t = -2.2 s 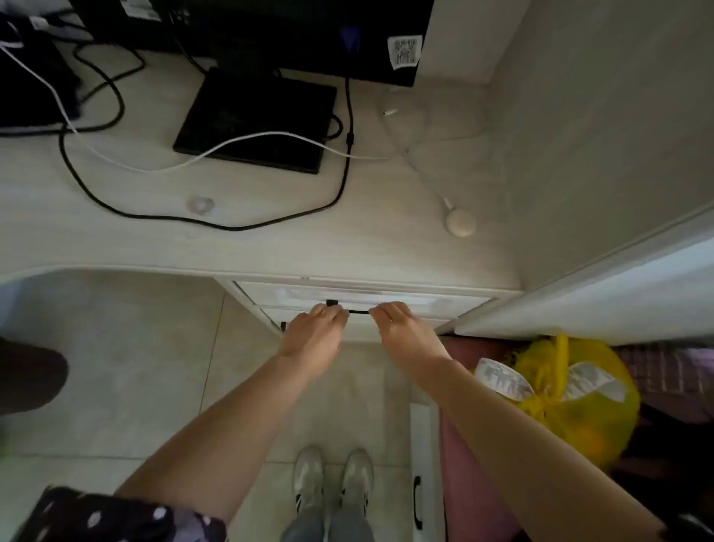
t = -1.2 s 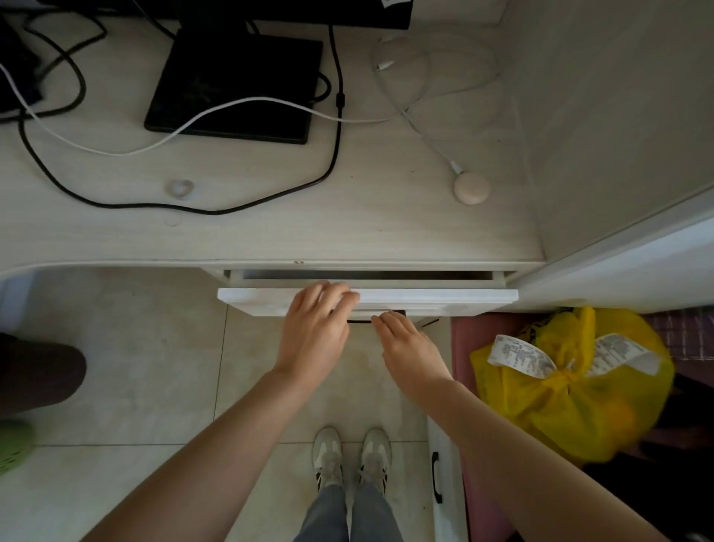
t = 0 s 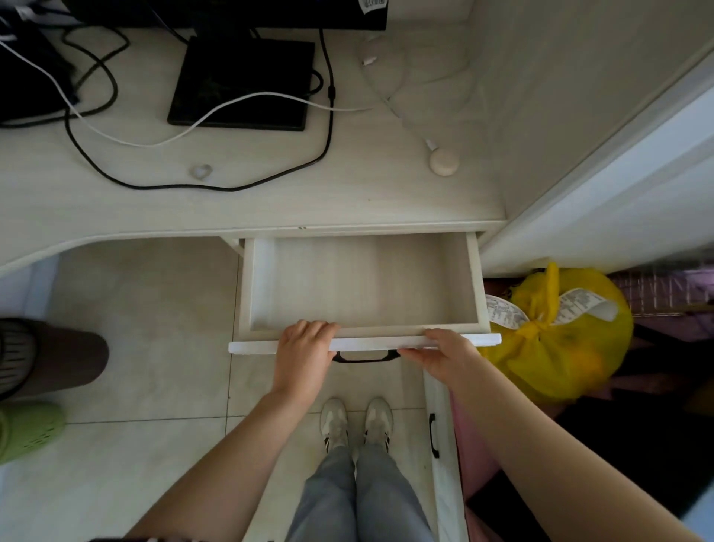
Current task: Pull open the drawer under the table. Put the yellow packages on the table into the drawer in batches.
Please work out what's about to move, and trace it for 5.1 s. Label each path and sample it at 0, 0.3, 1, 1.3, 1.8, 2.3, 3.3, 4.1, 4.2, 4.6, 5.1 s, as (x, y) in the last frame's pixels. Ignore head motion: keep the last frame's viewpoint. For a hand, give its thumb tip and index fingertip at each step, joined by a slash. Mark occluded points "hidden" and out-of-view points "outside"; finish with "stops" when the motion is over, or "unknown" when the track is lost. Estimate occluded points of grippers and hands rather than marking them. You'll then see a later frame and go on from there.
left hand: (329, 369)/(334, 338) (327, 396)/(333, 366) (297, 385)/(297, 354) (190, 397)/(188, 373) outside outside outside outside outside outside outside
right hand: (421, 333)/(423, 335) (424, 360)/(429, 357) (370, 346)/(377, 362) (263, 343)/(281, 331) (24, 401)/(47, 367) outside outside outside outside outside outside

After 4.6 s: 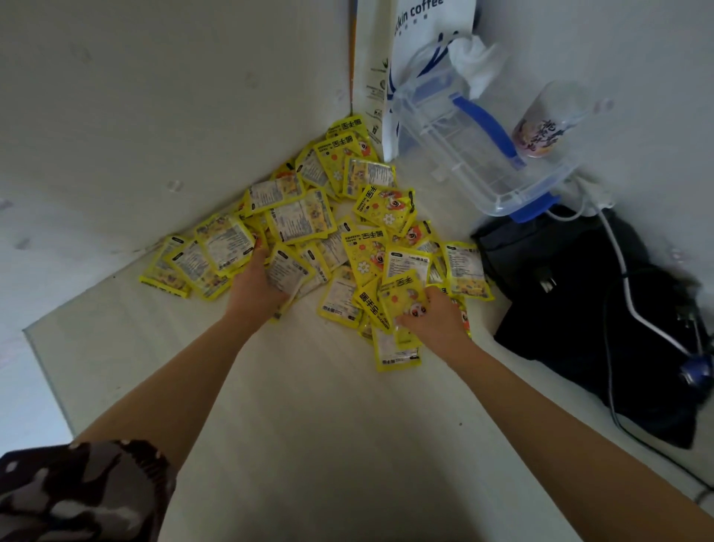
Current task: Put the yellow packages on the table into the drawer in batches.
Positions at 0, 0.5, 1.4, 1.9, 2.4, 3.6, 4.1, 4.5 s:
bunch of yellow snack packets, label side up: (287, 274) (302, 271) (301, 294) (353, 247) (356, 254) (365, 457) outside outside
bunch of yellow snack packets, cartoon side up: (404, 302) (410, 276) (420, 282) (467, 275) (457, 274) (485, 461) outside outside
left hand: (290, 286)/(271, 249) (297, 282)/(285, 266) (313, 299)/(297, 285) (367, 250)/(356, 247) (367, 253)/(354, 254) (377, 447)/(368, 434) outside outside
right hand: (395, 316)/(410, 298) (398, 278)/(428, 268) (409, 287)/(427, 278) (458, 278)/(476, 273) (452, 284)/(473, 276) (483, 465)/(501, 433) outside outside

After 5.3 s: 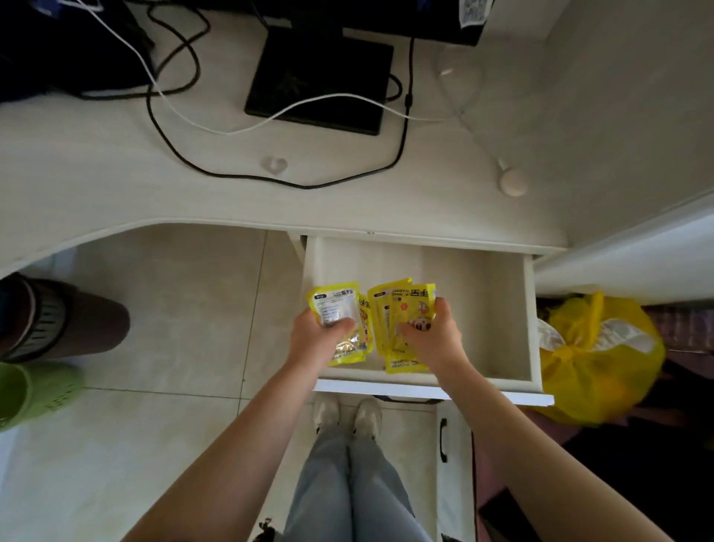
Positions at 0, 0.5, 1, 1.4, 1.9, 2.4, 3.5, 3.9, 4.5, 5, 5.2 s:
left hand: (353, 322)/(344, 312) (361, 329)/(352, 318) (345, 334)/(341, 321) (344, 336)/(338, 318) (206, 382)/(208, 362) outside outside outside outside outside outside
right hand: (399, 324)/(418, 311) (390, 330)/(409, 317) (400, 329)/(417, 317) (407, 322)/(415, 304) (270, 361)/(269, 334) (57, 374)/(67, 349) outside outside outside outside outside

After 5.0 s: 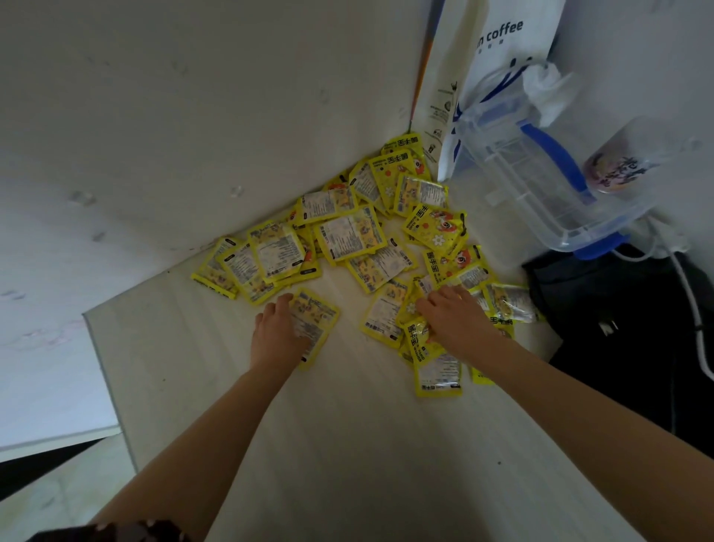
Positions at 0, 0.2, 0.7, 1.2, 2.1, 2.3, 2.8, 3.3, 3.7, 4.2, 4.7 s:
stack of yellow snack packets, label side up: (311, 324) (313, 317) (281, 255) (282, 245) (283, 250) (289, 251) (302, 254) (299, 258) (301, 268) (307, 266) (301, 316)
fanned pair of yellow snack packets: (426, 330) (412, 325) (358, 245) (351, 243) (405, 256) (391, 271) (364, 284) (365, 281) (372, 281) (375, 283) (395, 314)
left hand: (306, 341)/(291, 298) (302, 333)/(300, 287) (273, 258)/(261, 254) (286, 238)/(277, 248) (278, 248)/(279, 241) (287, 246)/(285, 240) (299, 247)/(295, 249) (300, 252)/(297, 249) (304, 262)/(299, 258) (313, 257)/(303, 256) (305, 314)/(298, 309)
right hand: (430, 340)/(423, 307) (409, 327)/(410, 302) (358, 247)/(362, 229) (358, 233)/(356, 214) (400, 240)/(414, 249) (401, 255)/(410, 259) (354, 272)/(410, 247) (359, 277)/(405, 232) (368, 275)/(406, 238) (372, 276)/(398, 256) (397, 316)/(423, 292)

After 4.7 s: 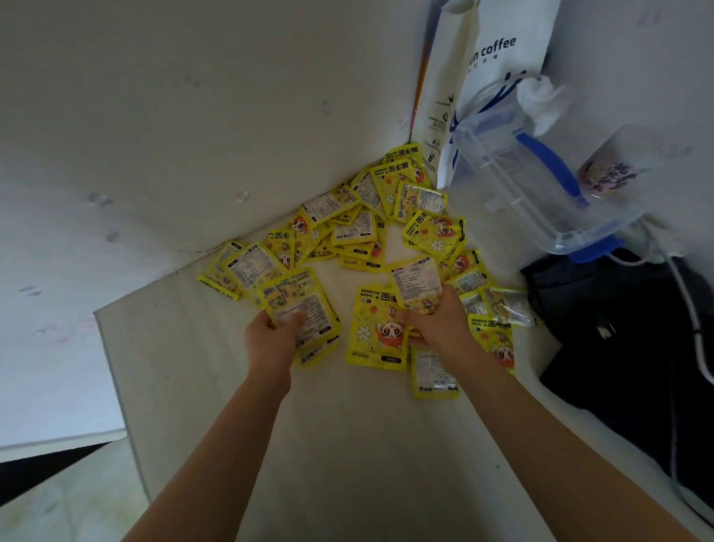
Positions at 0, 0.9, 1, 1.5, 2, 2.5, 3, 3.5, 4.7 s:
stack of yellow snack packets, label side up: (301, 314) (330, 429) (338, 447) outside outside outside outside outside outside
fanned pair of yellow snack packets: (393, 314) (452, 438) (457, 463) outside outside outside outside outside outside
left hand: (304, 311)/(298, 306) (334, 411)/(336, 403) (345, 426)/(346, 417) outside outside outside outside outside outside
right hand: (393, 314)/(420, 292) (445, 434)/(487, 417) (450, 462)/(492, 446) outside outside outside outside outside outside

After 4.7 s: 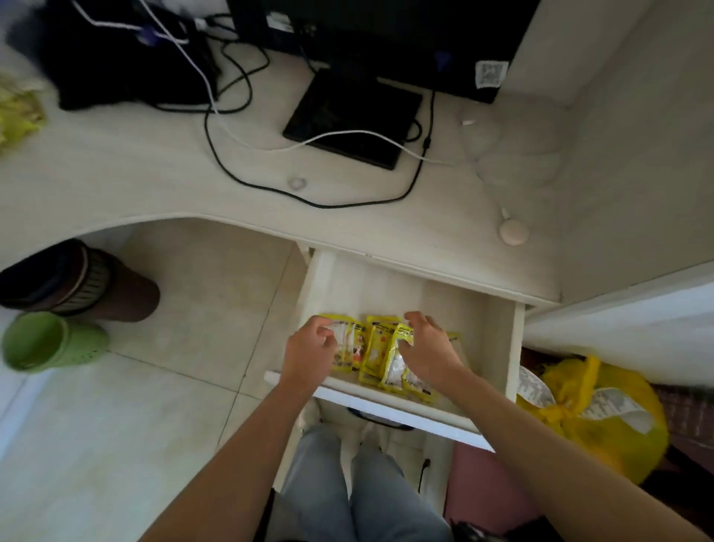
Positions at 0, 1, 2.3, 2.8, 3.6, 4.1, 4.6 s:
small bunch of yellow snack packets: outside outside outside outside outside (15, 103) (20, 112)
left hand: (329, 337)/(332, 326) (19, 346)/(24, 330) outside outside outside outside outside
right hand: (403, 340)/(405, 314) (85, 307)/(91, 292) outside outside outside (5, 103)/(32, 105) (19, 115)/(39, 105)

